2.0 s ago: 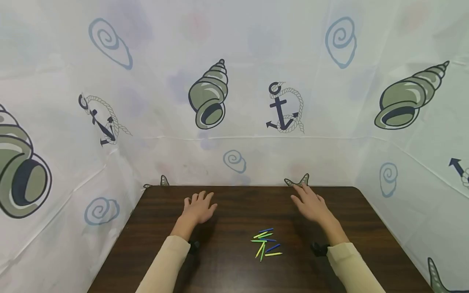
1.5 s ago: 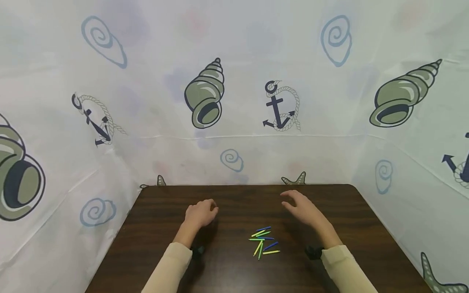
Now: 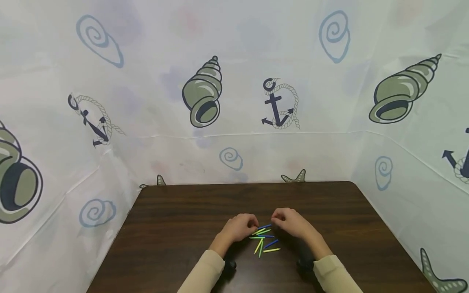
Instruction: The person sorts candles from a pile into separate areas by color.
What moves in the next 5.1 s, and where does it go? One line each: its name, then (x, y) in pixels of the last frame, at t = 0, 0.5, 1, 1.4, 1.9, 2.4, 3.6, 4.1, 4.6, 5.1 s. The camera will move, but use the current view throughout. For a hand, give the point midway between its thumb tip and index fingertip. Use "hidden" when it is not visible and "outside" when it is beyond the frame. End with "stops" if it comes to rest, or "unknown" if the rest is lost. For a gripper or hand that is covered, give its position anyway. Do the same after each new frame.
blue candle: (265, 227) (265, 226) (264, 226) (260, 226) (258, 226) (255, 226) (255, 226) (263, 219) (275, 216) (286, 214)
left hand: (252, 228) (252, 227) (250, 227) (247, 226) (244, 226) (241, 226) (242, 226) (245, 223) (249, 230) (248, 231)
right hand: (266, 220) (269, 217) (269, 218) (270, 218) (262, 221) (251, 224) (252, 226) (262, 220) (273, 218) (284, 216)

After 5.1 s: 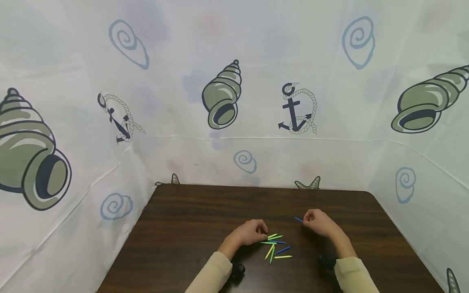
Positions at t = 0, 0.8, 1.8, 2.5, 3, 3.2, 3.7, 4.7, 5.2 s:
blue candle: (300, 221) (306, 224) stops
yellow candle: (272, 235) (271, 235) (269, 233) (268, 232) (266, 232) (265, 232) (266, 232) (276, 225) (278, 223)
right hand: (298, 222) (304, 225) (302, 221) (270, 228) (261, 232) (261, 232) (261, 233) (274, 225) (275, 224)

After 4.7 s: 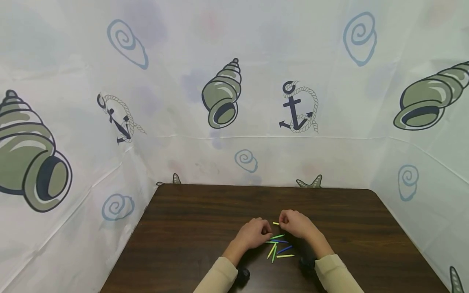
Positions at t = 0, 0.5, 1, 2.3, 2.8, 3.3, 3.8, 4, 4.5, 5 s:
yellow candle: (278, 224) (279, 222) (280, 218) (277, 213) stops
green candle: (278, 237) (277, 235) (276, 237) (273, 233) (271, 234) (272, 231) (269, 230) (269, 230) (269, 230) (277, 227)
right hand: (275, 225) (277, 223) (277, 219) (275, 213) (274, 213) (264, 224) (265, 231) (266, 231) (267, 231) (273, 228)

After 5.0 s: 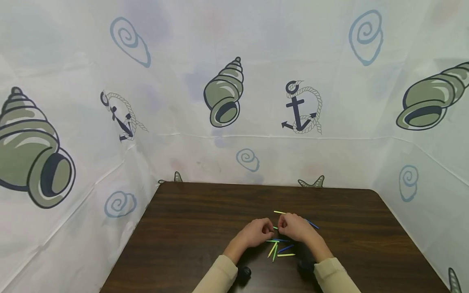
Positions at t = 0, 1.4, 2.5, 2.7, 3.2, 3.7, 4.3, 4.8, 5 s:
green candle: (277, 229) (295, 230) (314, 236) (318, 237) (319, 238) (319, 239) (322, 239) stops
blue candle: (282, 240) (281, 237) (277, 236) (277, 236) (277, 233) (275, 231) stops
right hand: (273, 229) (292, 232) (310, 239) (313, 240) (316, 241) (316, 241) (304, 233) (270, 232) (269, 231)

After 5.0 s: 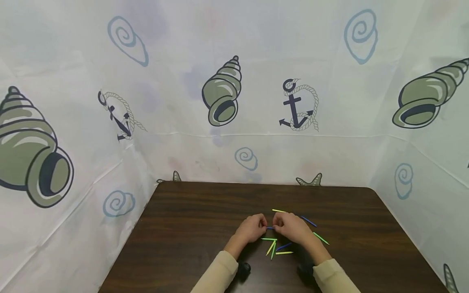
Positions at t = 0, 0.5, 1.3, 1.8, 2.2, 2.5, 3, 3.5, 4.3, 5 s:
blue candle: (271, 228) (272, 223) (271, 222) (277, 218) (282, 215) (290, 213) (297, 211) (307, 208) stops
green candle: (269, 239) (269, 239) (269, 239) (269, 239) (271, 234) (272, 231) (272, 227) stops
right hand: (268, 227) (268, 224) (270, 224) (275, 220) (280, 218) (287, 216) (295, 214) (304, 211) stops

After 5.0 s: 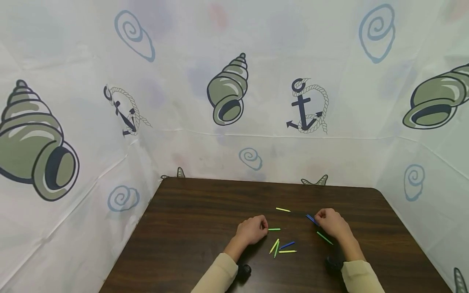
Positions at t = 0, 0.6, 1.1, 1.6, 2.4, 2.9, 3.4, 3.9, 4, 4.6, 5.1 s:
green candle: (274, 230) (275, 231) (271, 235) (271, 235) (275, 234) (285, 230) (301, 231) (316, 230) (319, 231) (327, 239) (328, 241)
left hand: (260, 229) (261, 229) (259, 233) (258, 234) (259, 233) (259, 233) (262, 233) (266, 239) stops
right hand: (310, 218) (283, 226) (268, 235) (268, 236) (273, 235) (283, 234) (299, 234) (313, 234) (315, 233) (323, 240) (324, 241)

